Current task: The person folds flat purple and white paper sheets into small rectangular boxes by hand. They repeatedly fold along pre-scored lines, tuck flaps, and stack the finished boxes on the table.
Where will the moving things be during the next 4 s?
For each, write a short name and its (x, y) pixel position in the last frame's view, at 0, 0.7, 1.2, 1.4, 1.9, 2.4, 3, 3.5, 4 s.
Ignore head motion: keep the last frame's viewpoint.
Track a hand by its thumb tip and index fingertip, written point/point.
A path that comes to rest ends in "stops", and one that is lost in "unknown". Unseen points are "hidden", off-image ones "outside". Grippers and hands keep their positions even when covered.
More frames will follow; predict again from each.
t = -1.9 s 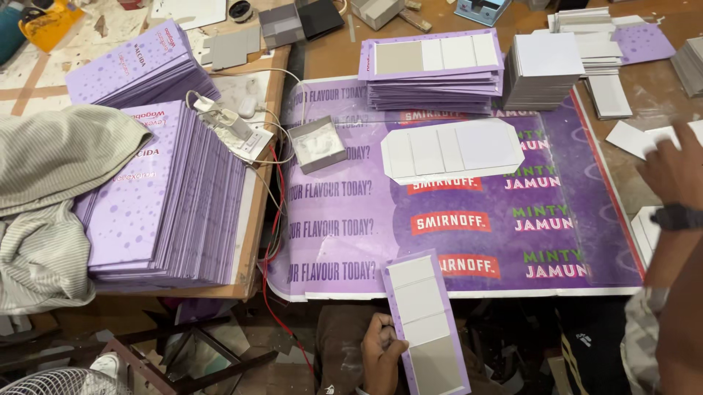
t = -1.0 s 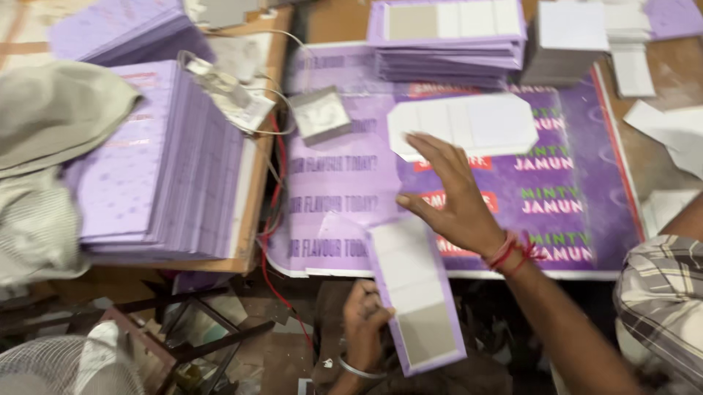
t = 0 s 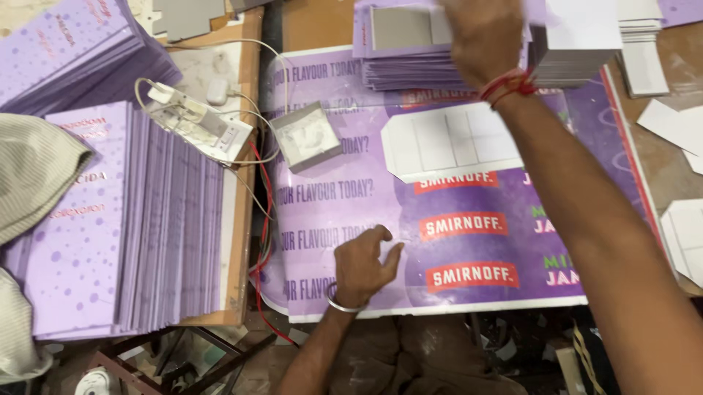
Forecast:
purple-bordered card with grey and white panels: (476, 152) (459, 44) (459, 44) (459, 44) (459, 44) hidden hidden hidden hidden
white panelled sheet with purple flaps: (456, 139) (470, 230) (463, 282) (435, 288) (436, 279) (429, 275) (439, 280) (446, 294) (422, 283)
left hand: (401, 245)/(388, 239) (383, 235)/(376, 232) (404, 259)/(395, 243) (389, 277)/(383, 243) (370, 265)/(371, 241) (380, 258)/(377, 242) (462, 290)/(419, 235) (471, 302)/(437, 255) (421, 355)/(379, 316)

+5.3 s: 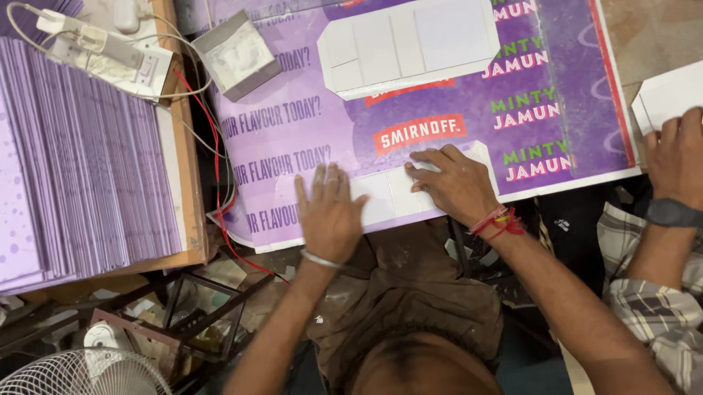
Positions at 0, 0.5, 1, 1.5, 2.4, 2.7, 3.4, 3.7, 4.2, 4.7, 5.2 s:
white panelled sheet with purple flaps: (395, 194) (409, 192) (400, 196) (394, 187) (372, 211) (374, 213) (372, 210) (371, 213) (378, 217) (380, 221) (382, 221)
left hand: (372, 200)/(353, 173) (423, 204)/(374, 164) (384, 205)/(348, 177) (382, 242)/(330, 206) (347, 207)/(323, 179) (347, 170)/(318, 113) (342, 170)/(328, 104) (350, 167)/(306, 122) (349, 172)/(334, 149) (351, 174)/(340, 159) (357, 178)/(314, 146)
right hand: (415, 190)/(410, 172) (420, 184)/(418, 171) (414, 180)/(416, 158) (411, 172)/(406, 155) (398, 205)/(404, 198) (389, 157)/(393, 135) (388, 157)/(393, 130) (386, 157)/(390, 132) (385, 165)/(380, 126) (389, 161)/(384, 153) (392, 154)/(387, 150)

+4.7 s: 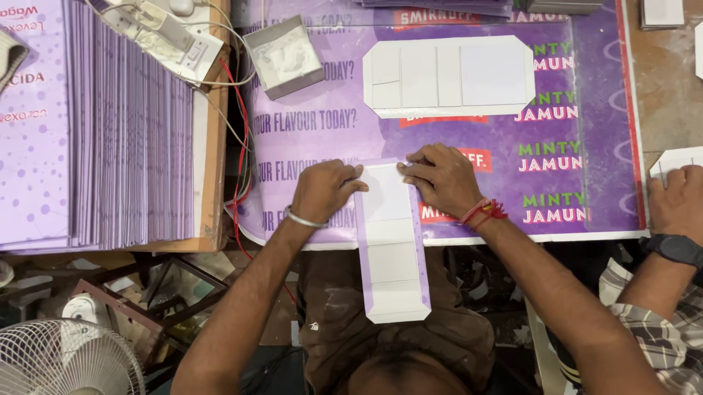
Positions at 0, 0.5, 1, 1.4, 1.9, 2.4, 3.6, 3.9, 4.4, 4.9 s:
white panelled sheet with purple flaps: (391, 237) (394, 238) (401, 221) (371, 221) (381, 228) (379, 223) (377, 225) (378, 226) (379, 230) (379, 245)
left hand: (368, 187)/(358, 171) (375, 192)/(336, 156) (355, 236)/(370, 197) (410, 245)/(397, 193) (358, 186)/(351, 144) (360, 202)/(342, 202) (363, 188)/(360, 130) (370, 184)/(347, 134) (353, 184)/(344, 162) (363, 184)/(352, 170)
right hand: (406, 179)/(403, 170) (411, 173)/(406, 168) (436, 171)/(443, 152) (401, 290)/(412, 275) (400, 188)/(407, 165) (393, 186)/(393, 167) (390, 193)/(401, 130) (388, 187)/(396, 139) (394, 191)/(392, 152) (392, 182)/(388, 175)

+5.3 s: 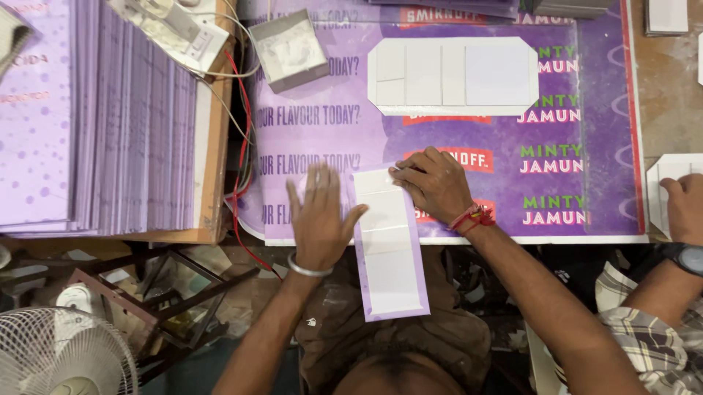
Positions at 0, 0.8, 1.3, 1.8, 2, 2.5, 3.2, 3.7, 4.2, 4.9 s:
white panelled sheet with purple flaps: (390, 244) (410, 200) outside outside outside hidden hidden hidden hidden hidden
white panelled sheet with purple flaps: (453, 76) (453, 76) (453, 76) (449, 77) (442, 171) (447, 263) (406, 229) (405, 215) (407, 221) (406, 228)
left hand: (366, 208)/(336, 174) (393, 218)/(382, 182) (380, 176)/(374, 160) (376, 176)/(371, 161) (356, 157)/(346, 143) (390, 240)/(385, 203) (358, 202)/(357, 181) (381, 226)/(359, 184) (393, 229)/(341, 186) (396, 287)/(390, 268)
right hand: (397, 181)/(395, 174) (457, 191)/(436, 175) outside (406, 134)/(431, 69) (407, 250)/(412, 175) (413, 298)/(409, 265) (440, 212)/(437, 176) (445, 203)/(435, 186) (442, 202)/(431, 186) (404, 221)/(400, 167)

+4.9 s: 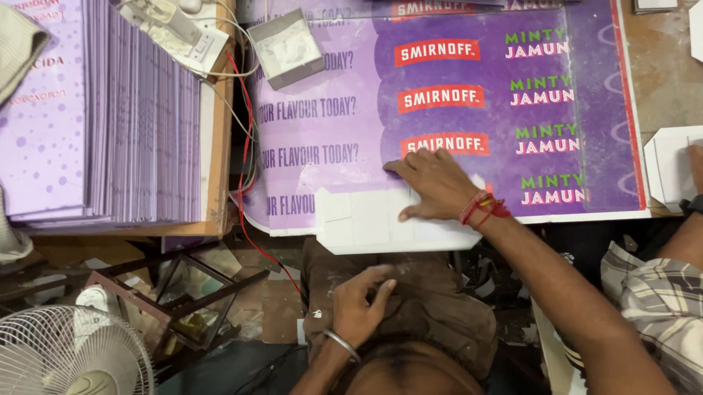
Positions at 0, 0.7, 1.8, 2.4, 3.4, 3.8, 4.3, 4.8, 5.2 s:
white panelled sheet with purple flaps: (398, 217) (409, 212) (394, 220) (404, 215) (418, 227) (412, 226) (413, 230) (412, 225) (406, 234)
left hand: (395, 281)/(388, 263) (363, 228)/(358, 209) (441, 230)/(406, 186) (438, 245)/(413, 206) (390, 190)/(374, 156) (385, 189)/(370, 162) (386, 187)/(374, 158) (389, 184)/(377, 149) (386, 177)/(365, 153)
right hand: (400, 216)/(393, 164) (474, 197)/(484, 144) (425, 199)/(418, 194) (436, 200)/(434, 194) (434, 181)/(437, 162) (426, 185)/(435, 147) (426, 187)/(430, 149) (426, 182)/(421, 142) (419, 188)/(420, 129)

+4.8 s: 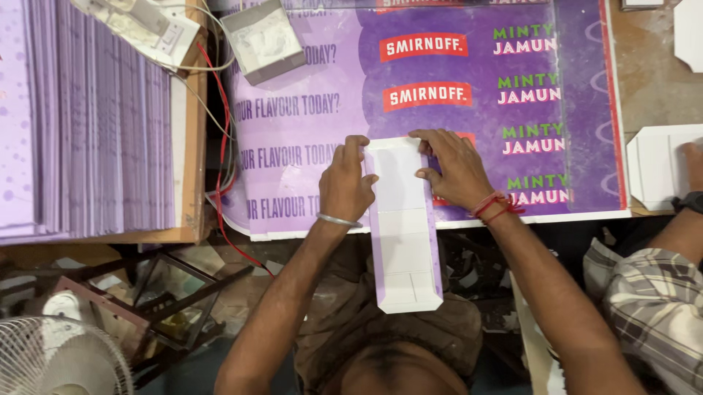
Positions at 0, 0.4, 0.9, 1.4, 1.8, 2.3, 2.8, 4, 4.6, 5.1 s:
white panelled sheet with purple flaps: (402, 224) (395, 231) (414, 240) (421, 245) (414, 245) (417, 179) (391, 221) (392, 234) (390, 234) (397, 234)
left hand: (377, 179)/(364, 142) (374, 172)/(351, 145) (379, 185)/(372, 166) (428, 212)/(395, 155) (396, 269)/(374, 237) (400, 202)/(390, 156) (362, 197)/(359, 174) (354, 184)/(343, 144) (355, 185)/(347, 132) (363, 181)/(344, 132)
right hand: (415, 177)/(410, 135) (409, 183)/(410, 121) (420, 183)/(416, 157) (426, 176)/(416, 167) (422, 177)/(418, 158) (469, 216)/(464, 208) (412, 244)/(408, 234) (396, 190)/(398, 160) (405, 181)/(412, 161) (409, 178)/(412, 156)

